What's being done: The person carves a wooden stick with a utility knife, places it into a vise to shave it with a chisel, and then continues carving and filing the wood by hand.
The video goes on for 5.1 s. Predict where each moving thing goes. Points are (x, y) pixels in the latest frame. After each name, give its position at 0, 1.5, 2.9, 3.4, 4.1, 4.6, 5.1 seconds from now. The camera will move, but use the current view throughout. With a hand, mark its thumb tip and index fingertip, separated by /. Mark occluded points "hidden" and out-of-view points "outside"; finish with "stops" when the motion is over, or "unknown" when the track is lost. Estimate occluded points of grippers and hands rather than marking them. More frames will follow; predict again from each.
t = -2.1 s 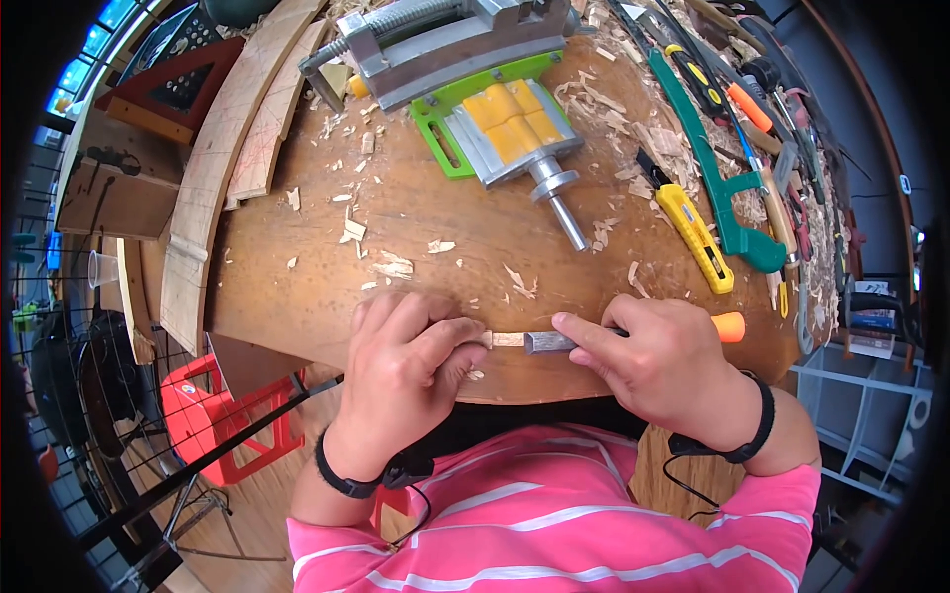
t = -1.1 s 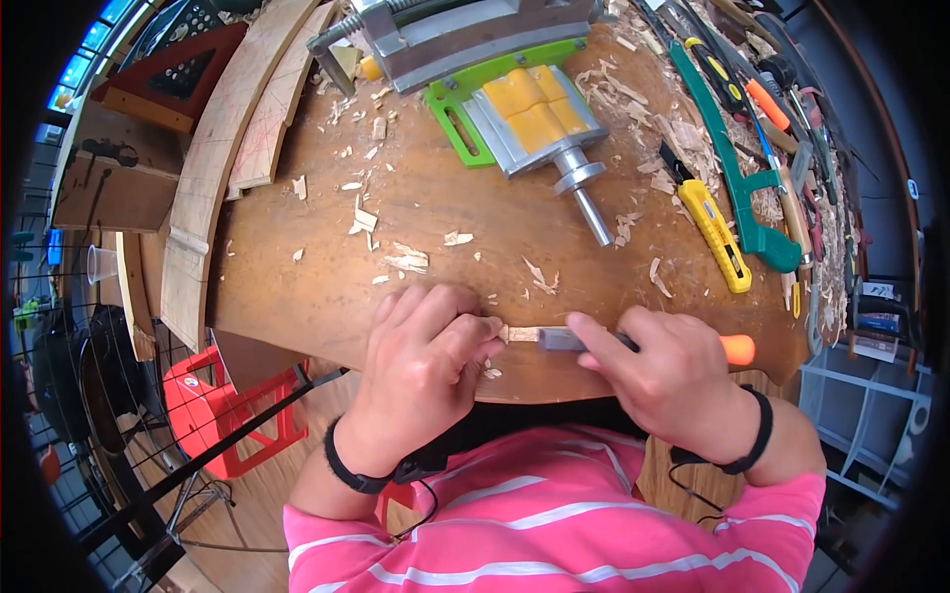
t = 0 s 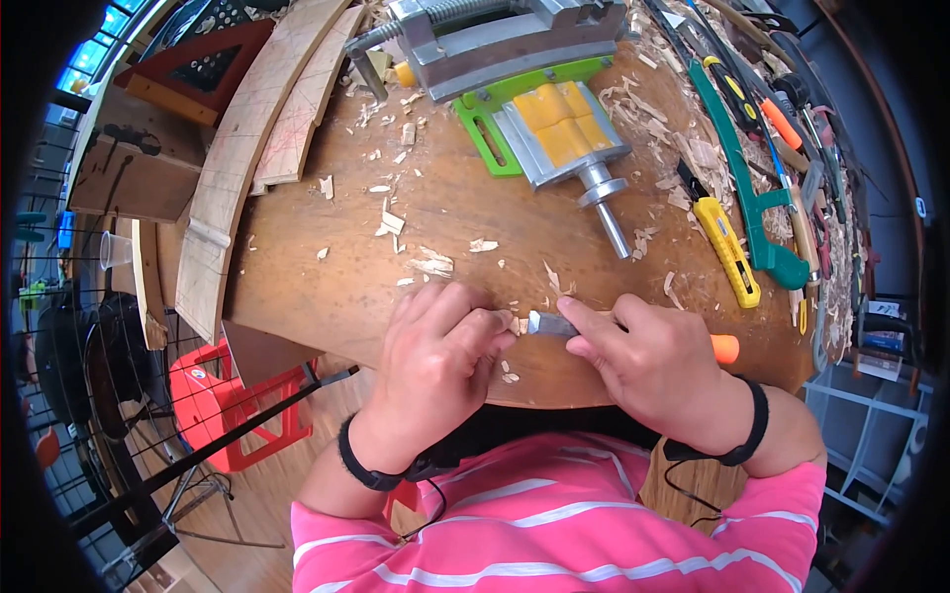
thin wooden stick: (521, 325) (560, 313) (547, 312) (547, 309) (545, 308) (545, 315) (563, 314)
chisel with orange handle: (616, 334) (686, 328) (674, 312) (674, 315) (670, 330) (682, 329) (767, 326)
left hand: (501, 341)/(499, 326) (522, 333)/(530, 313) (508, 332)/(517, 314) (505, 337)/(516, 312) (505, 336)/(513, 315) (509, 330)/(515, 315) (526, 338)/(534, 303)
right hand: (581, 352)/(575, 314) (636, 340)/(656, 337) (645, 328)/(646, 322) (629, 328)/(641, 325) (634, 334)/(638, 332) (630, 341)/(656, 336) (759, 343)/(744, 324)

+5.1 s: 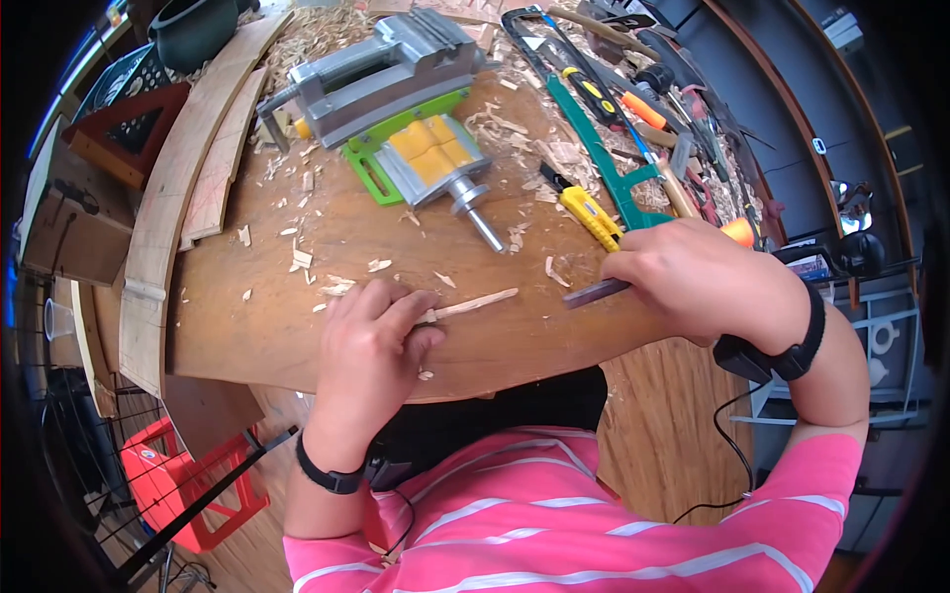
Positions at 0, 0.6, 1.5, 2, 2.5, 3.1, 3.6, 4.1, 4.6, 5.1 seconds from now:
chisel with orange handle: (646, 273) (666, 273) (618, 273) (615, 270) (617, 267) (612, 263) (596, 263) (581, 279) (616, 285) (613, 286)
left hand: (431, 336)/(430, 303) (429, 333)/(422, 294) (426, 315)/(430, 299) (427, 315)/(427, 301) (426, 314)/(425, 300) (426, 317)/(426, 303) (422, 317)/(424, 298) (426, 326)/(425, 311) stops
right hand: (643, 289)/(624, 278) (669, 291)/(664, 282) (640, 287)/(638, 276) (633, 283)/(642, 280) (632, 280)/(630, 269) (630, 275)/(635, 270) (610, 289)/(612, 276) (581, 304)/(593, 278) (633, 305)/(634, 299) (616, 311)/(626, 300)

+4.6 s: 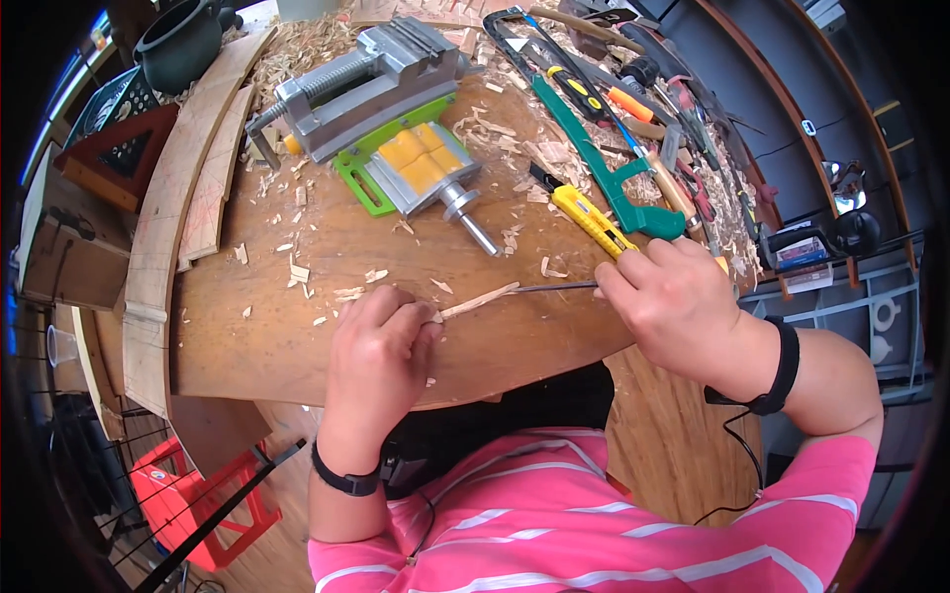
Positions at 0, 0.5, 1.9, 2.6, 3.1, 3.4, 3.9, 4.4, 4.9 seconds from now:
chisel with orange handle: (612, 282) (608, 282) (632, 278) (603, 273) (556, 264) (599, 285) (607, 283) (591, 273) (560, 274)
right hand: (629, 300)/(630, 294) (613, 307)/(622, 296) (645, 294)/(648, 290) (603, 303)/(612, 292) (557, 303)/(567, 279) (604, 312)/(613, 299) (614, 304)/(624, 297) (592, 299)/(604, 294) (557, 311)/(568, 289)

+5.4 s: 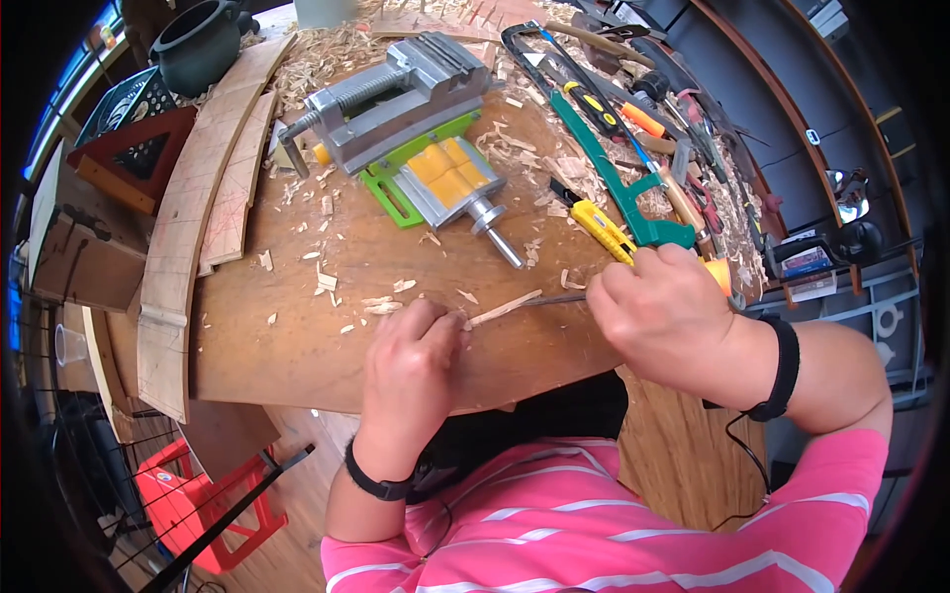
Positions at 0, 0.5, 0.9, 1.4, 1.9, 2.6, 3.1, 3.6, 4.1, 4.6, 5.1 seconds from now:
chisel with orange handle: (616, 291) (566, 277) (617, 297) (616, 301) (618, 296) (610, 306) (634, 321) (618, 334) (606, 328) (598, 325) (595, 340)
left hand: (455, 339)/(458, 327) (456, 339)/(459, 328) (460, 340)/(459, 325) (459, 339)/(462, 324) (457, 337)/(462, 323) (459, 336)/(462, 324) (459, 335)/(464, 321) (454, 323)/(454, 310) (468, 327)/(472, 305) stops
right hand: (617, 317)/(624, 309) (572, 316)/(576, 296) (626, 318)/(627, 309) (616, 327)/(623, 317) (622, 318)/(622, 309) (611, 331)/(617, 322) (636, 336)/(639, 325) (618, 349)/(603, 325) (606, 342)/(591, 317) (598, 337)/(580, 314) (598, 347)/(578, 326)

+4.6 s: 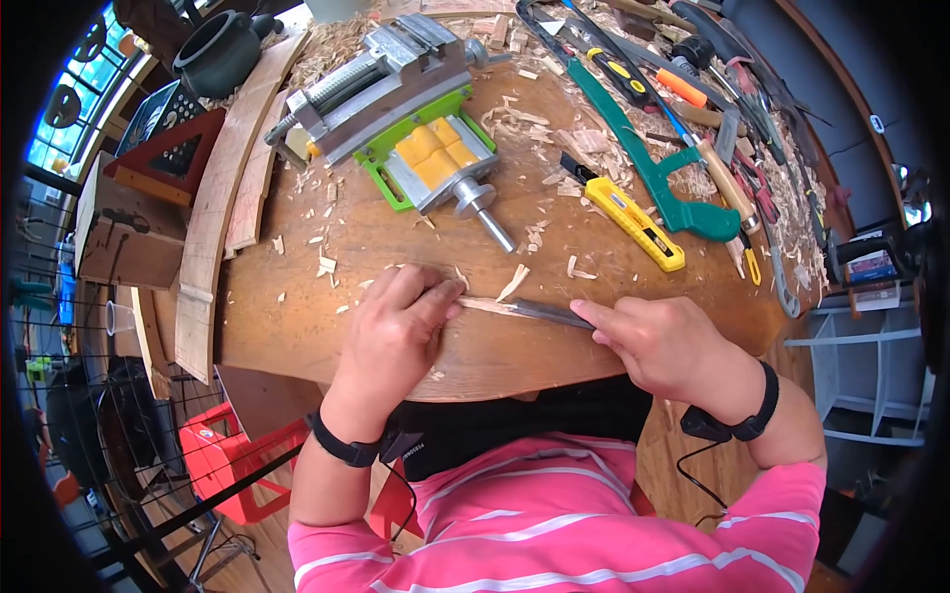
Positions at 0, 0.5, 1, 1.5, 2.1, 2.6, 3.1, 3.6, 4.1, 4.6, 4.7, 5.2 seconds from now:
chisel with orange handle: (603, 323) (596, 340) (650, 308) (630, 328) (597, 306) (578, 289) (586, 325) (614, 288) (596, 287) (580, 280) (573, 282) (588, 319)
left hand: (447, 307)/(458, 286) (453, 311)/(462, 288) (454, 321)/(441, 305) (458, 331)/(449, 309) (455, 329)/(450, 315) (452, 330)/(447, 316) (449, 330)/(445, 313) (453, 328)/(448, 309) (449, 325)/(441, 313) stops
right hand: (602, 337)/(582, 309) (598, 349)/(578, 323) (650, 322)/(641, 291) (639, 344)/(628, 317) (594, 319)/(597, 301) (583, 296)/(608, 294) (578, 334)/(584, 327) (608, 301)/(615, 292) (603, 307)/(598, 303) (561, 313)/(565, 298) (553, 317)/(550, 299) (565, 337)/(551, 302)

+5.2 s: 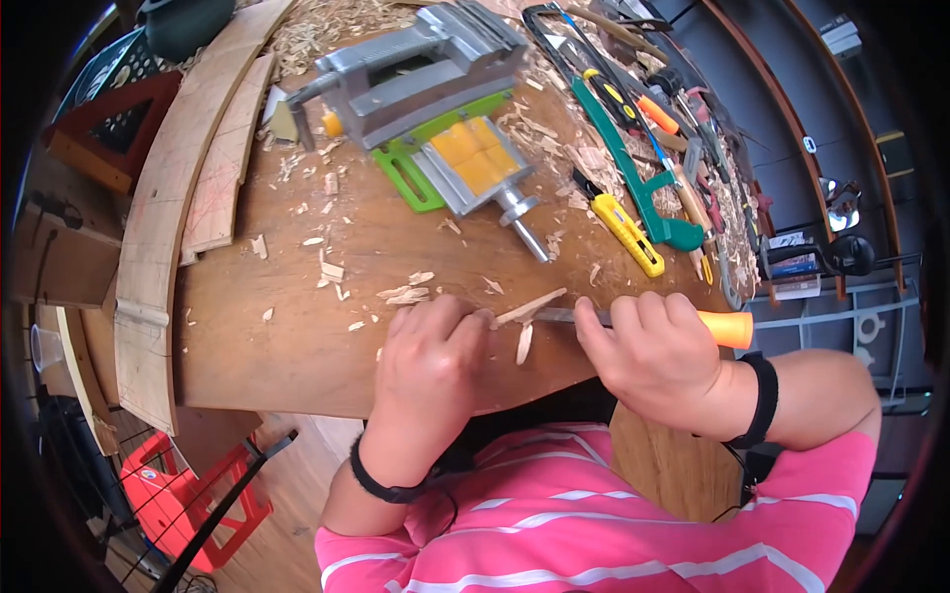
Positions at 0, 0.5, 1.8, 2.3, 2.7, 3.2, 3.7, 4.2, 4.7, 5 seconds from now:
thin wooden stick: (515, 313) (522, 312) (513, 295) (511, 293) (508, 296) (507, 302) (519, 303) (530, 309) (538, 290) (537, 300)
chisel with orange handle: (631, 322) (634, 317) (616, 308) (611, 292) (601, 301) (598, 252) (623, 286) (640, 323) (638, 214) (580, 199)
left hand: (485, 338)/(486, 323) (484, 335)/(487, 320) (483, 334)/(487, 317) (482, 332)/(488, 314) (477, 340)/(482, 318) (476, 335)/(479, 332) (481, 323)/(479, 309) (487, 320)/(488, 299) (497, 320)/(488, 313) (488, 330)/(478, 315)
right hand: (610, 338)/(596, 308) (613, 339)/(600, 308) (599, 324)/(598, 303) (583, 309)/(593, 298) (577, 318)/(591, 299) (586, 301)/(589, 287) (610, 313)/(603, 295) (636, 334)/(636, 314) (645, 224)/(636, 201) (577, 199)/(581, 186)

